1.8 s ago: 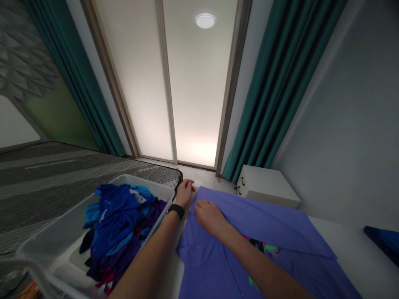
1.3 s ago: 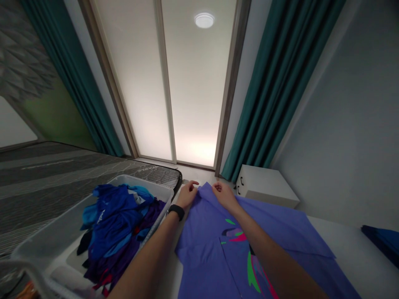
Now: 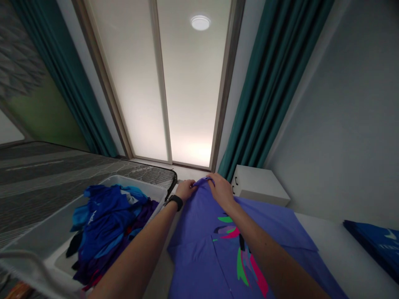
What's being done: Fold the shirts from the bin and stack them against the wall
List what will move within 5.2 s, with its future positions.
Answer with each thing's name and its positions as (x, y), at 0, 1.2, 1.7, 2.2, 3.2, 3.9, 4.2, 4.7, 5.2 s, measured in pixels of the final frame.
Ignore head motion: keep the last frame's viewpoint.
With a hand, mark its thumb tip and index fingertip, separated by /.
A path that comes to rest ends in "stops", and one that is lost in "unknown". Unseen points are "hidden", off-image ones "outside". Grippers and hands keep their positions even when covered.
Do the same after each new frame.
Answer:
purple T-shirt: (237, 247) (242, 246) (243, 247) (246, 250) (253, 261) (253, 261) (253, 261) (247, 244) (252, 244)
right hand: (209, 180)/(205, 178) (191, 221)/(185, 218) (188, 229)/(183, 215) (197, 224)/(195, 208) (227, 219)/(228, 205) (282, 239)/(274, 224) (324, 247)/(308, 233) (322, 247)/(305, 236) (325, 244)/(308, 231)

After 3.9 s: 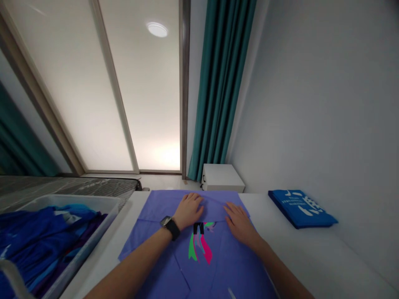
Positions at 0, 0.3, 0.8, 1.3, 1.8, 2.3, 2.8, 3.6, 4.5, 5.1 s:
purple T-shirt: (199, 243) (199, 243) (193, 228) (195, 225) (193, 226) (189, 228) (191, 230) (197, 234) stops
left hand: (202, 207)/(205, 201) (236, 216)/(236, 214) (240, 216)/(243, 215) (242, 216)/(241, 212) (237, 210)/(238, 212) (238, 215)/(238, 212) (235, 208)/(237, 208) (161, 189)/(160, 193) (158, 188)/(158, 191) (183, 220)/(184, 214)
right hand: (227, 217)/(223, 207) (254, 214)/(246, 207) (252, 214)/(244, 210) (250, 211)/(243, 205) (247, 200)/(240, 198) (236, 192)/(230, 189) (238, 193)/(234, 190) (234, 190)/(235, 194) (239, 191)/(238, 191) (209, 210)/(207, 209)

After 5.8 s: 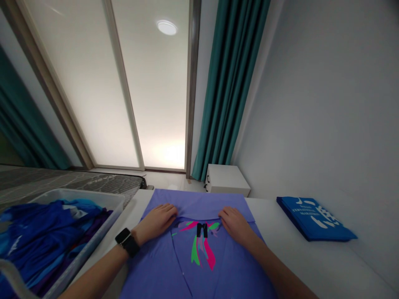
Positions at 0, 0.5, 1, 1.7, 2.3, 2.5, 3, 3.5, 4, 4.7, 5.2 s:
left hand: (176, 216)/(176, 219) (158, 218)/(164, 222) (152, 218)/(157, 220) (172, 204)/(172, 193) (168, 216)/(166, 202) (167, 221)/(164, 206) (172, 215)/(171, 200) (161, 195)/(161, 190) (160, 192)/(162, 191) (163, 193)/(163, 193) (163, 193)/(165, 192)
right hand: (224, 219)/(220, 220) (235, 222)/(227, 221) (243, 222)/(237, 223) (230, 205)/(233, 195) (232, 219)/(238, 208) (234, 222)/(240, 210) (231, 215)/(235, 202) (238, 202)/(240, 195) (238, 197)/(235, 197) stops

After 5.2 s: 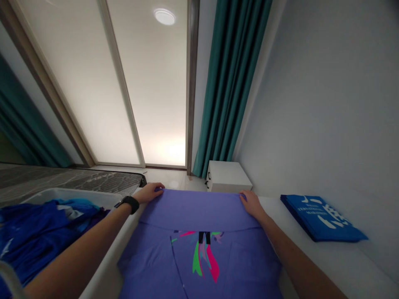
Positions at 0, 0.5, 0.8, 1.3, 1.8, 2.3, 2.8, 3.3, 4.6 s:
purple T-shirt: (202, 243) (202, 242) (202, 245) (203, 257) (203, 295) outside (203, 275) stops
left hand: (163, 192)/(165, 190) (159, 191)/(158, 193) (160, 190)/(159, 191) (152, 191)/(152, 193) (135, 214)/(136, 215) (132, 270)/(140, 262) (146, 231)/(152, 226) (144, 231)/(148, 228) (137, 235)/(138, 237)
right hand: (241, 196)/(238, 195) (244, 195)/(242, 197) (244, 194)/(241, 193) (252, 196)/(249, 196) (267, 215)/(265, 217) (268, 267)/(259, 260) (256, 233)/(249, 230) (263, 239)/(258, 236) (265, 244)/(262, 242)

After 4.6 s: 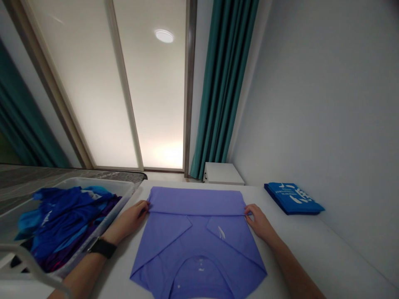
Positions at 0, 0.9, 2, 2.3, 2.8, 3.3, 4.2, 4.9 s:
purple T-shirt: (198, 238) (196, 236) (187, 233) (184, 232) (182, 232) (187, 227) (192, 225) (194, 231)
left hand: (148, 211)/(148, 213) (147, 211)/(150, 212) (141, 214)/(146, 213) (141, 209)/(145, 204) (144, 191)/(149, 190) (153, 187)/(154, 187) (153, 189)/(154, 189) (167, 199)/(168, 190)
right hand: (248, 217)/(246, 215) (182, 232)/(179, 217) (152, 215)/(152, 211) (156, 205)/(155, 206) (166, 185)/(165, 187) (156, 202)/(155, 204) (153, 226)/(148, 214) (180, 204)/(181, 194)

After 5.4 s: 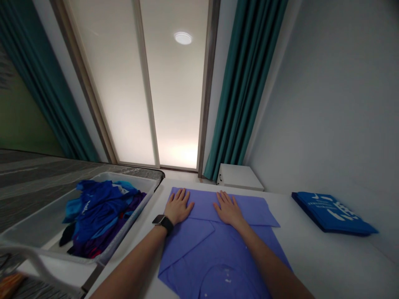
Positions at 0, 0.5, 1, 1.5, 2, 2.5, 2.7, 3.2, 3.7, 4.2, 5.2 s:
purple T-shirt: (221, 237) (221, 237) (221, 237) (221, 237) (221, 237) (221, 237) (221, 237) (224, 236) (233, 232) (236, 230) (230, 231)
left hand: (192, 203)/(190, 193) (204, 203)/(201, 192) (208, 208)/(205, 195) (204, 207)/(201, 195) (204, 207)/(202, 195) (204, 207)/(202, 195) (206, 206)/(203, 195) (256, 228)/(258, 221) (264, 220)/(263, 223) (265, 220)/(264, 220) (268, 230)/(265, 219)
right hand: (215, 203)/(217, 193) (215, 203)/(218, 193) (217, 203)/(220, 193) (234, 209)/(238, 199) (240, 212)/(245, 202) (247, 211)/(250, 201) (254, 211)/(253, 203) (274, 217)/(262, 208) (278, 215)/(267, 207) (274, 210)/(265, 206) (271, 218)/(267, 210)

